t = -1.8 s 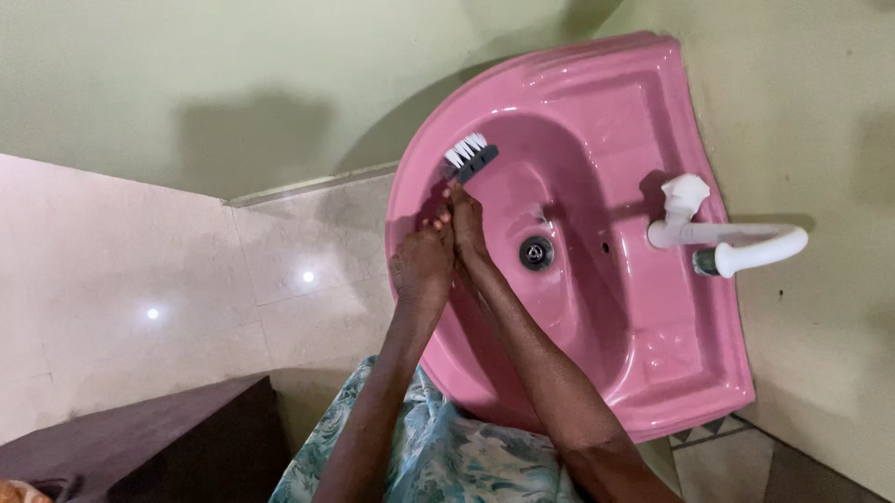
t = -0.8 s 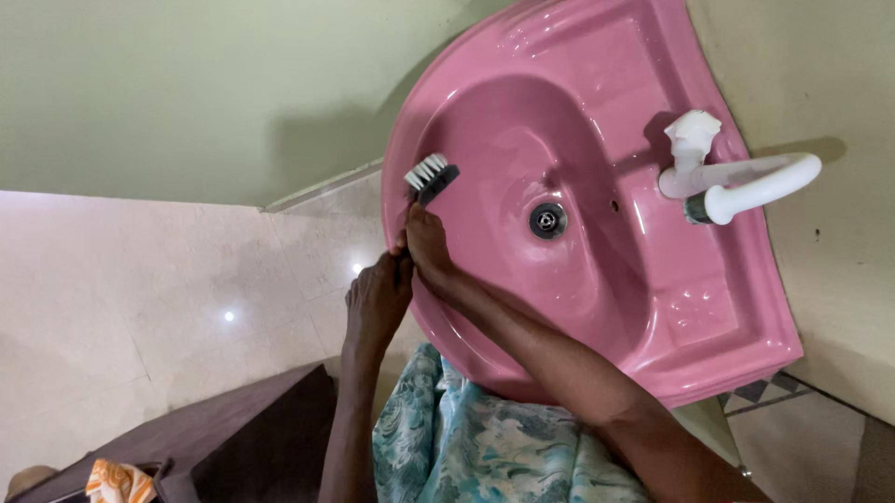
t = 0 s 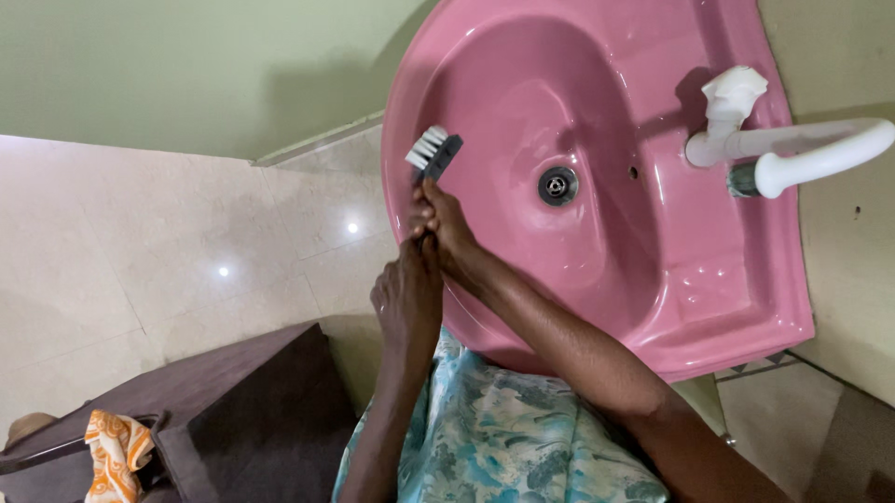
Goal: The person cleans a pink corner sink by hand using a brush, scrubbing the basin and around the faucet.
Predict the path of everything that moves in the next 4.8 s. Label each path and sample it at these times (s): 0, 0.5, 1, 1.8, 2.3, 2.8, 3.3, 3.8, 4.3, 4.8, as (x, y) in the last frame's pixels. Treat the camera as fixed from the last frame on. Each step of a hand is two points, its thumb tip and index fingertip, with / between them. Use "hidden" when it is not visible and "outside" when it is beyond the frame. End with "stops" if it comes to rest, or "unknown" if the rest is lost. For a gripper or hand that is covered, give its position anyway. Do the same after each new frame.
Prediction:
grey scrub brush with white bristles: (427, 179) (438, 223) (456, 235) (465, 262) (467, 259) (474, 284) (485, 283) (503, 277) (490, 287) (515, 268)
left hand: (431, 240)/(420, 247) (433, 273)/(419, 266) (478, 297)/(481, 297) (497, 328)/(499, 346) (496, 325)/(498, 343) (508, 348)/(517, 362) (532, 329)/(543, 351) (540, 309)/(553, 332) (503, 335)/(518, 371) (527, 354)/(533, 323)
right hand: (434, 176)/(423, 194) (438, 216)/(429, 234) (453, 228)/(453, 247) (463, 264)/(465, 279) (466, 261)/(465, 273) (472, 279)/(471, 292) (473, 277)/(490, 305) (492, 274)/(502, 282) (497, 282)/(484, 302) (518, 265)/(512, 271)

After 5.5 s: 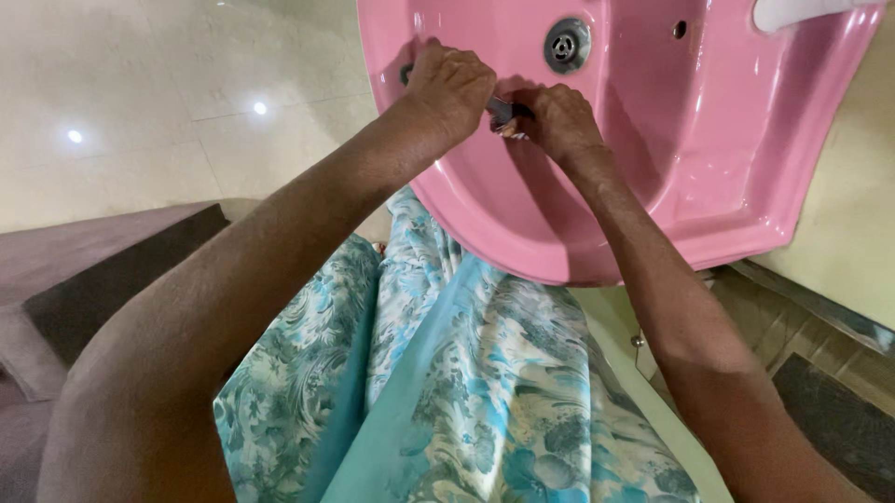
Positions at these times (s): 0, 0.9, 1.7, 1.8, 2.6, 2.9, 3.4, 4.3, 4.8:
grey scrub brush with white bristles: (494, 106) (481, 166) (515, 148) (510, 125) outside outside outside (445, 17) outside
left hand: (462, 101)/(449, 97) (462, 143)/(440, 141) (504, 151)/(495, 142) (514, 167)/(513, 157) (498, 61)/(500, 82) (514, 52)/(514, 85) (490, 60)/(496, 81) (483, 77)/(509, 102) (479, 66)/(492, 101)
right hand: (506, 124)/(505, 105) (495, 188)/(479, 179) (542, 166)/(527, 151) (516, 137)/(519, 118) outside/(480, 18) outside/(520, 4) outside (445, 21)/(451, 44) (446, 18)/(458, 38)

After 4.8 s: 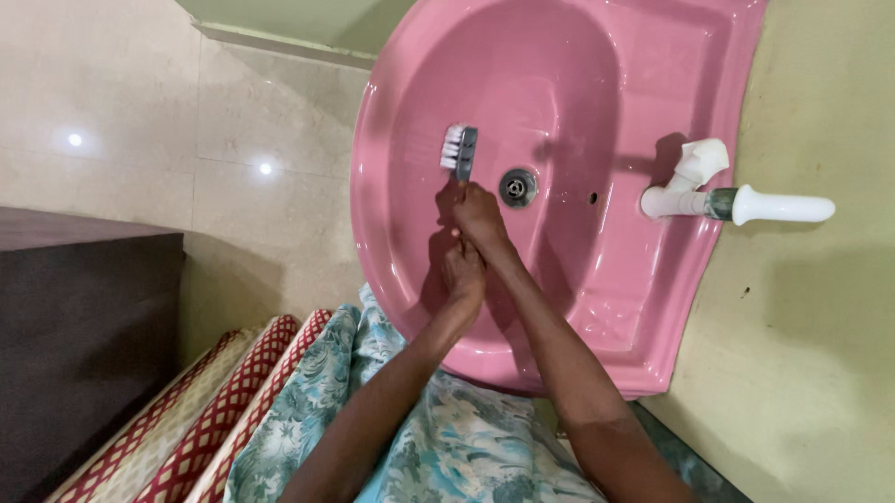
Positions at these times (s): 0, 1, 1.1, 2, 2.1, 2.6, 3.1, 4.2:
grey scrub brush with white bristles: (463, 175) (502, 141) (478, 168) (440, 157) (452, 148) (452, 149) (506, 133) (508, 117)
left hand: (471, 226)/(475, 249) (485, 187)/(477, 200) (477, 215)/(475, 226) (456, 214)/(467, 245) (459, 206)/(469, 238) (465, 208)/(472, 234) (487, 184)/(490, 210) (475, 171)/(470, 195)
right hand: (452, 190)/(458, 201) (499, 146)/(486, 160) (478, 172)/(465, 194) (448, 164)/(439, 186) (450, 155)/(442, 177) (455, 153)/(447, 175) (493, 148)/(484, 157) (505, 123)/(490, 126)

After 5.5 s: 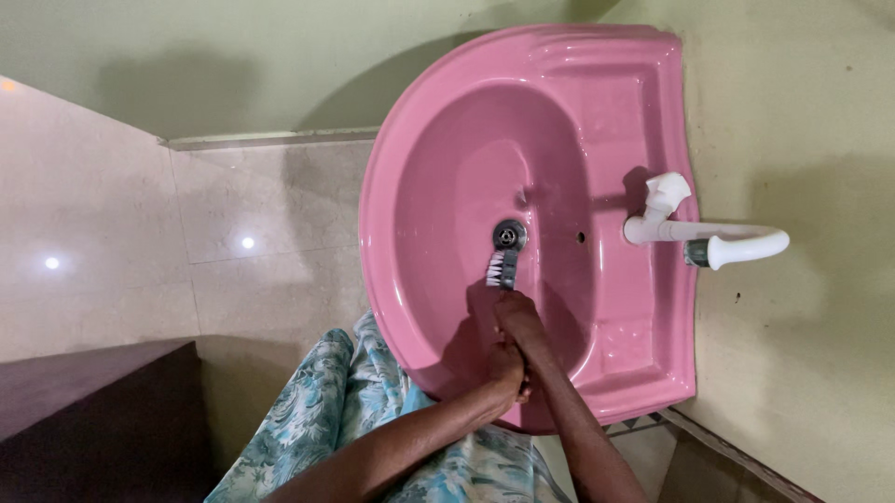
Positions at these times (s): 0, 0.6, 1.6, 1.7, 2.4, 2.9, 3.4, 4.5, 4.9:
grey scrub brush with white bristles: (506, 289) (528, 311) (549, 241) (557, 226) (565, 213) (548, 192) (565, 229) (562, 314) (549, 354)
left hand: (498, 332)/(514, 366) (519, 344)/(531, 373) (538, 264)/(563, 301) (534, 256)/(558, 296) (542, 248)/(565, 282) (535, 228)/(566, 250) (542, 263)/(568, 291) (552, 339)/(578, 372) (570, 344)/(600, 368)
right hand: (498, 298)/(494, 302) (519, 331)/(527, 334) (554, 253)/(554, 271) (545, 246)/(543, 257) (544, 252)/(558, 254) (537, 234)/(549, 242) (554, 266)/(563, 271) (566, 331)/(552, 342) (552, 356)/(554, 345)

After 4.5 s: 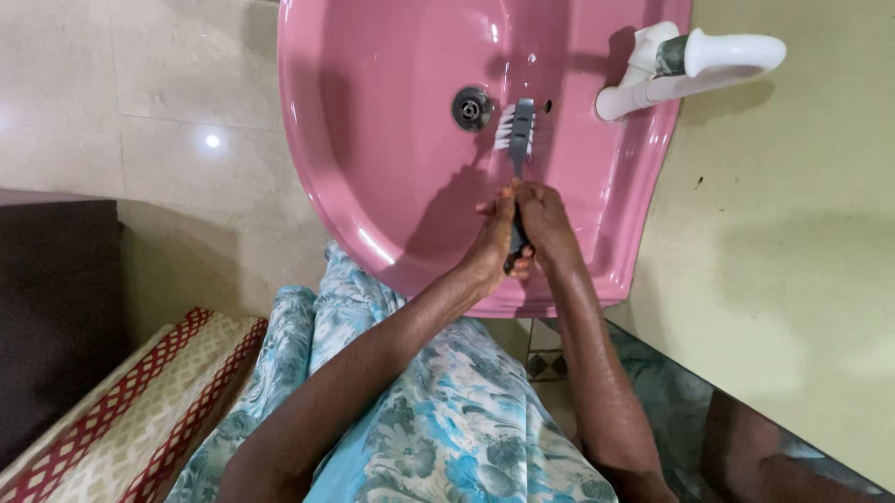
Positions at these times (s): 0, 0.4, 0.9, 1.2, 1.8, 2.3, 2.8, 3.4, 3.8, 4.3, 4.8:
grey scrub brush with white bristles: (519, 163) (495, 214) (512, 181) (504, 242) (506, 256) (466, 251) (448, 218) (413, 197) (398, 129) (423, 119) (400, 117)
left hand: (503, 192)/(524, 231) (520, 203)/(546, 229) (537, 211)/(570, 226) (540, 251)/(583, 270) (544, 287)/(584, 313) (496, 288)/(531, 313) (464, 243)/(492, 282) (418, 248)/(450, 271) (398, 172)/(423, 218) (421, 161)/(443, 190) (426, 170)/(444, 184)
right hand: (520, 181)/(502, 196) (498, 215)/(500, 209) (520, 191)/(517, 185) (523, 260)/(521, 249) (513, 265)/(512, 261) (473, 262)/(471, 246) (456, 228)/(452, 209) (425, 219)/(423, 195) (402, 143)/(396, 137) (433, 142)/(426, 120) (412, 127)/(412, 111)

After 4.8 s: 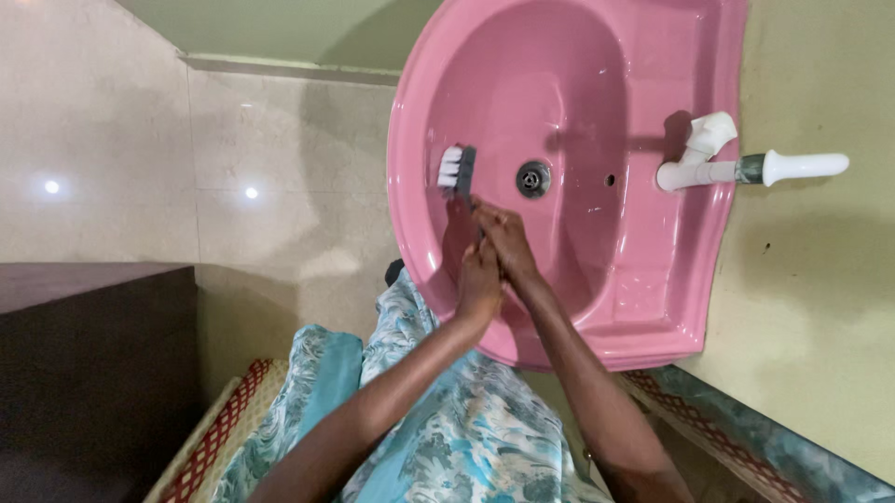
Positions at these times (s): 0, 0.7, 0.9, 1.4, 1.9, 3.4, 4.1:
grey scrub brush with white bristles: (466, 200) (470, 129) (481, 108) (480, 94) (464, 104) (430, 91) (486, 39)
left hand: (490, 245)/(504, 256) (467, 182)/(467, 192) (478, 168)/(478, 178) (476, 163)/(468, 179) (452, 169)/(467, 210) (413, 138)/(428, 125) (468, 79)/(476, 103)
right hand: (476, 208)/(475, 193) (465, 146)/(457, 132) (478, 129)/(474, 111) (475, 120)/(478, 98) (469, 128)/(448, 128) (419, 103)/(409, 126) (481, 52)/(460, 75)

